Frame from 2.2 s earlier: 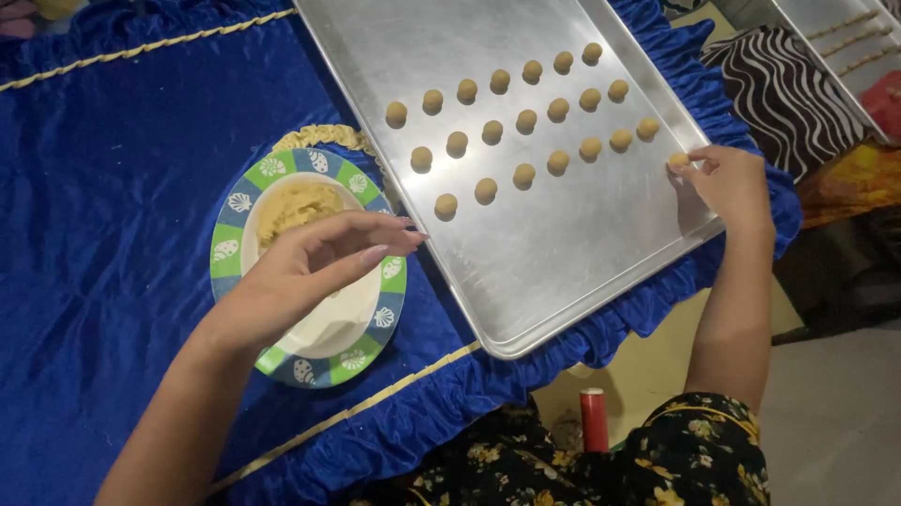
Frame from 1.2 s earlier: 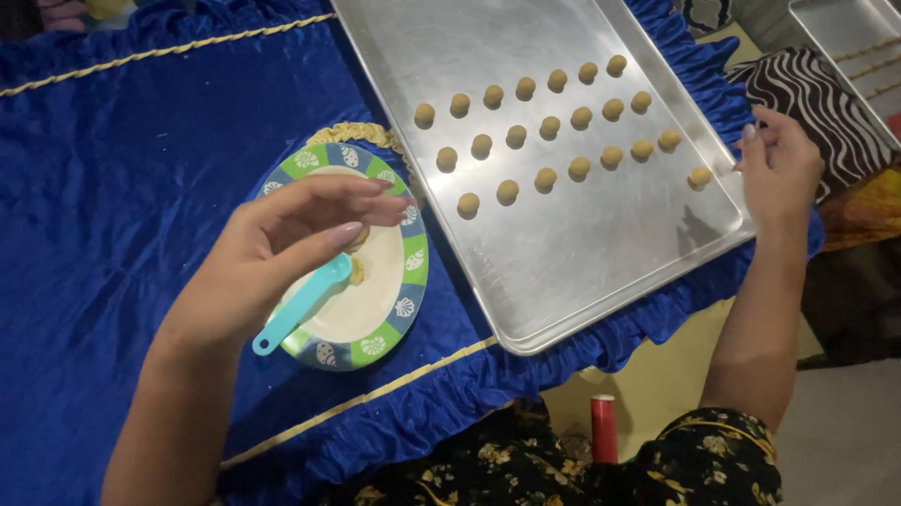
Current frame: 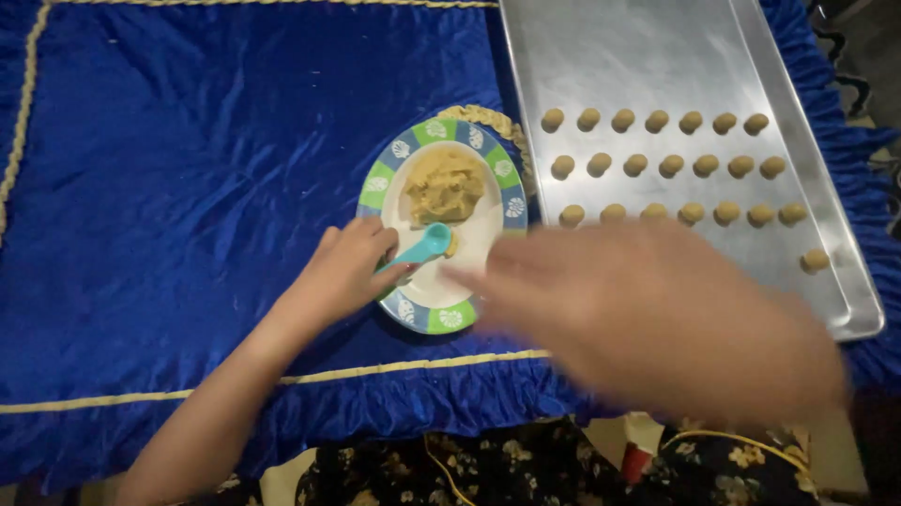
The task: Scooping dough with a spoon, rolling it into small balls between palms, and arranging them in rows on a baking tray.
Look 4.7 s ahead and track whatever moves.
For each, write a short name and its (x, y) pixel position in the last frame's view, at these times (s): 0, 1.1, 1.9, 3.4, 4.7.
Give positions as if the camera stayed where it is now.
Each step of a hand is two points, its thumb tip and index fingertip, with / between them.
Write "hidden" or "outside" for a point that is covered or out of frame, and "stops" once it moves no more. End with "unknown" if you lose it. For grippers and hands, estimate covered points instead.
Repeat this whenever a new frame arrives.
turquoise measuring spoon: (418, 252) (368, 207) (374, 214) stops
small piece of dough: hidden hidden hidden (432, 155) (449, 127)
left hand: (407, 268)/(386, 262) (371, 200)/(369, 213) (374, 201)/(376, 213) (387, 209)/(389, 220) (380, 206)/(386, 217)
right hand: (489, 320)/(464, 267) (425, 163)/(408, 155) (432, 195)/(414, 161) (426, 161)/(419, 154) (446, 135)/(428, 108)

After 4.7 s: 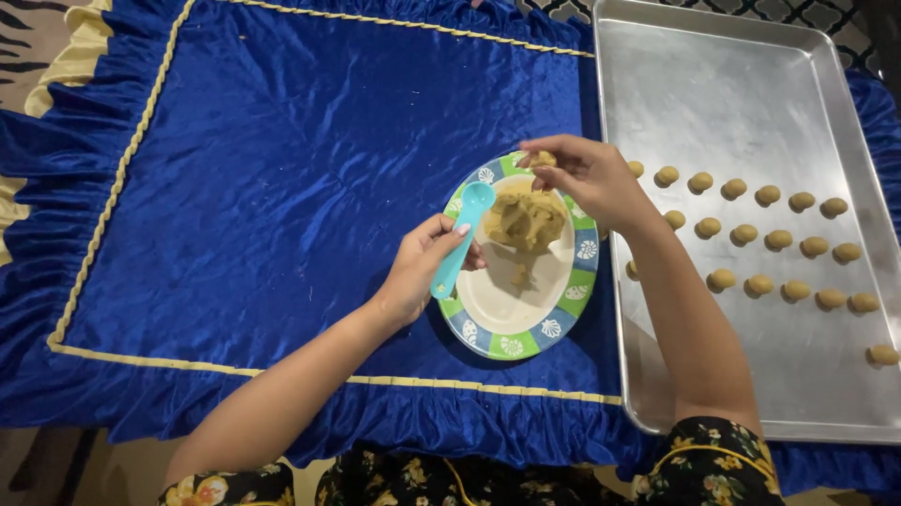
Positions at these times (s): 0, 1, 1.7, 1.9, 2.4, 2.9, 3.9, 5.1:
small piece of dough: (541, 163) (537, 161) (552, 171) (551, 171) (544, 174) (534, 174) hidden (519, 316)
left hand: (464, 227)/(466, 238) (464, 229)/(464, 240) (464, 229)/(465, 242) (465, 231)/(465, 242) (467, 230)/(466, 242) (463, 227)/(465, 238) (455, 222)/(455, 224) (457, 226)/(459, 229)
right hand: (536, 170)/(523, 143) (545, 174)/(528, 137) (563, 142)/(541, 155) (579, 125)/(531, 159) (535, 180)/(522, 170) (532, 177)/(523, 173) (533, 237)/(500, 206) (527, 322)/(521, 311)

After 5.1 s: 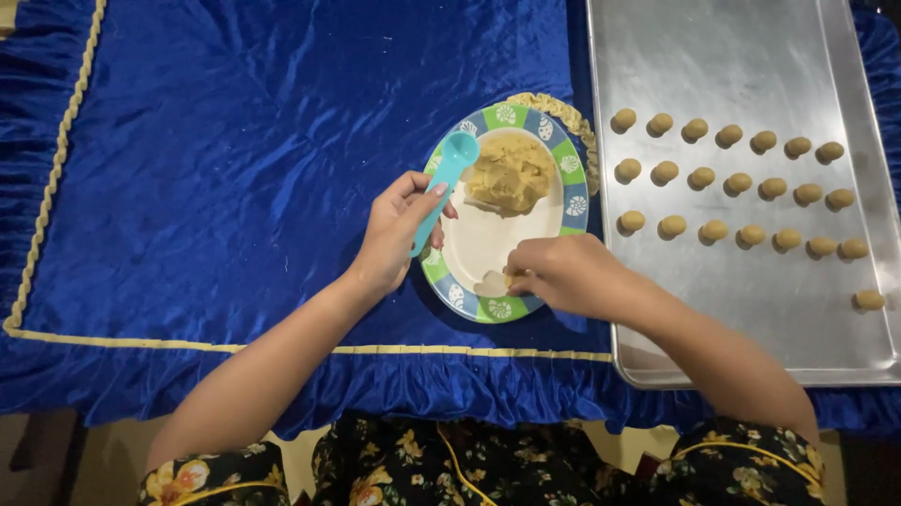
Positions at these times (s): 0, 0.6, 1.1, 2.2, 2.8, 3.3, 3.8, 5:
turquoise measuring spoon: (441, 190) (443, 190) (442, 190) (445, 194) (445, 194) (446, 196) (449, 197) (473, 200)
small piece of dough: (511, 280) (507, 269) (512, 281) (523, 228) (535, 211) (538, 214) hidden (548, 211)
left hand: (441, 186)/(445, 189) (444, 187)/(447, 191) (442, 188)/(445, 192) (446, 191)/(449, 194) (447, 191)/(450, 193) (449, 190)/(451, 195) (451, 192)/(453, 197) (462, 209)/(469, 210)
right hand: (519, 286)/(513, 274) (508, 273)/(507, 265) (512, 293)/(510, 282) (517, 237)/(503, 228) (530, 237)/(516, 169) (548, 216)/(513, 206) (526, 232)/(511, 222) (538, 215)/(523, 190)

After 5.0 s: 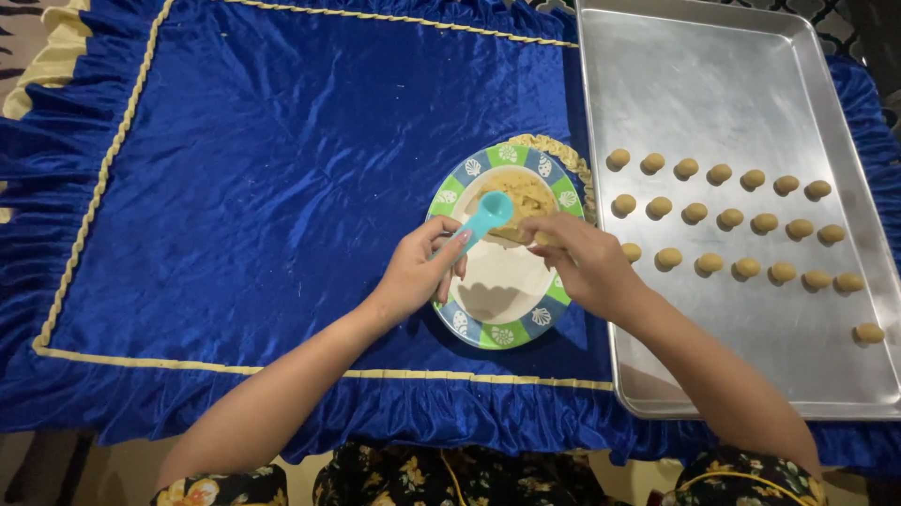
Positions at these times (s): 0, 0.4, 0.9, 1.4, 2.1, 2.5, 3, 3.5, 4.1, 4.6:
turquoise measuring spoon: (473, 229) (487, 244) (491, 259) (500, 272) (497, 270) (496, 270) (491, 248) (490, 262) (499, 275) (494, 261)
small piece of dough: (542, 239) (545, 229) (523, 242) (533, 251) (529, 251) (526, 253) (515, 230) (525, 241) (534, 255) (526, 243)
left hand: (463, 237)/(469, 238) (476, 256)/(482, 254) (482, 264)/(491, 264) (495, 281)/(501, 280) (495, 278)/(499, 278) (496, 277)/(499, 275) (481, 260)/(487, 261) (489, 271)/(495, 269) (495, 285)/(502, 286) (487, 270)/(497, 268)
right hand: (534, 242)/(519, 220) (534, 240)/(533, 207) (524, 250)/(505, 221) (520, 256)/(509, 247) (527, 244)/(501, 229) (519, 240)/(512, 230) (546, 214)/(523, 179) (516, 262)/(509, 217) (522, 268)/(516, 250) (524, 264)/(518, 226)

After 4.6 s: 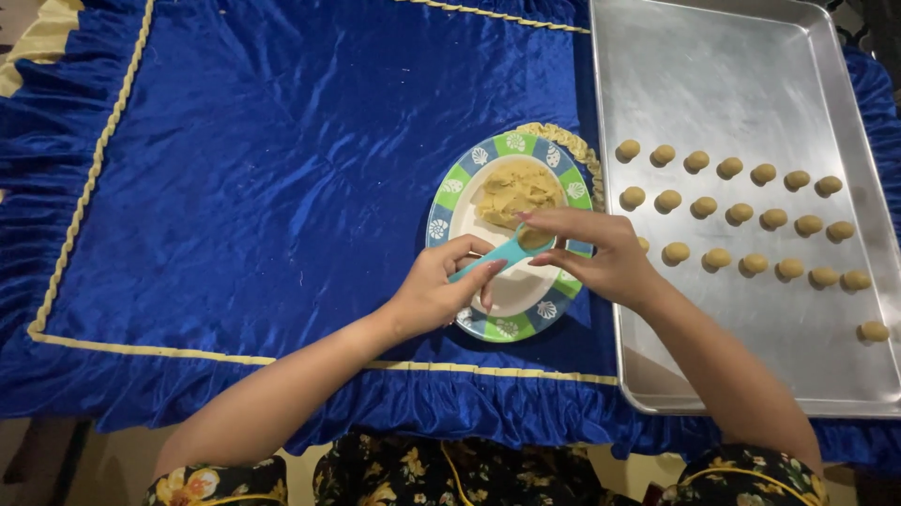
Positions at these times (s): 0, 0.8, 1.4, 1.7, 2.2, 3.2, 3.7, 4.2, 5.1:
small piece of dough: (534, 238) (572, 220) (572, 212) (552, 212) (557, 229) (549, 230) (545, 230) (560, 212) (568, 219)
left hand: (492, 264)/(503, 262) (493, 265)/(500, 265) (490, 278)/(490, 270) (484, 275)/(493, 254) (489, 267)/(491, 250) (490, 269)/(494, 256) (486, 263)/(491, 254) (485, 265)/(492, 257) (482, 253)/(488, 239)
right hand: (530, 259)/(525, 219) (561, 217)/(556, 205) (564, 212)/(554, 208) (558, 231)/(538, 186) (553, 226)/(536, 220) (535, 241)/(525, 227) (549, 239)/(527, 207) (543, 243)/(535, 185) (554, 222)/(546, 205)

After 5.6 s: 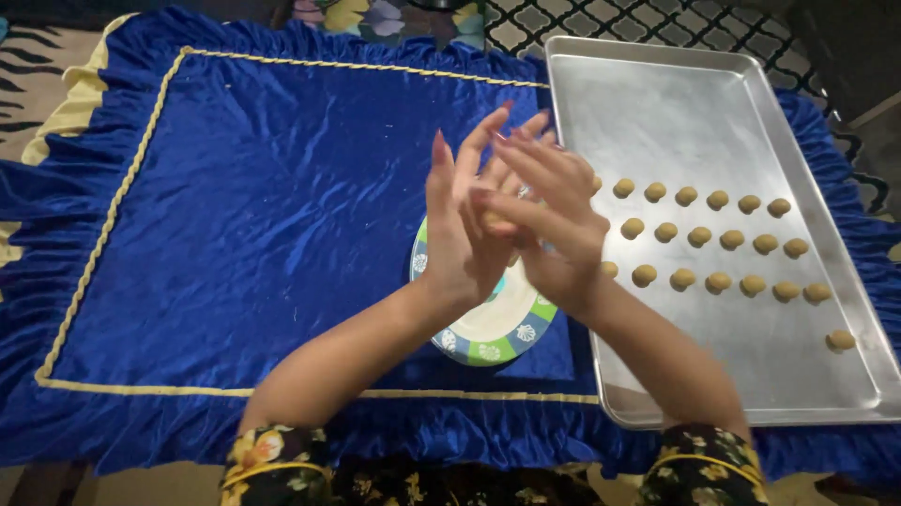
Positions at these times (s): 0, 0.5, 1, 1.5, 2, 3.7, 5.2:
left hand: (439, 150)/(511, 110) (510, 193)/(558, 193) (513, 218)/(546, 180) (488, 185)/(542, 167) (538, 220)/(538, 173) (558, 234)/(565, 176) (553, 245)/(574, 198)
right hand: (485, 222)/(472, 200) (500, 252)/(497, 148) (492, 273)/(463, 182) (483, 272)/(450, 203) (484, 354)/(428, 249) (490, 375)/(424, 267) (508, 306)/(466, 210)

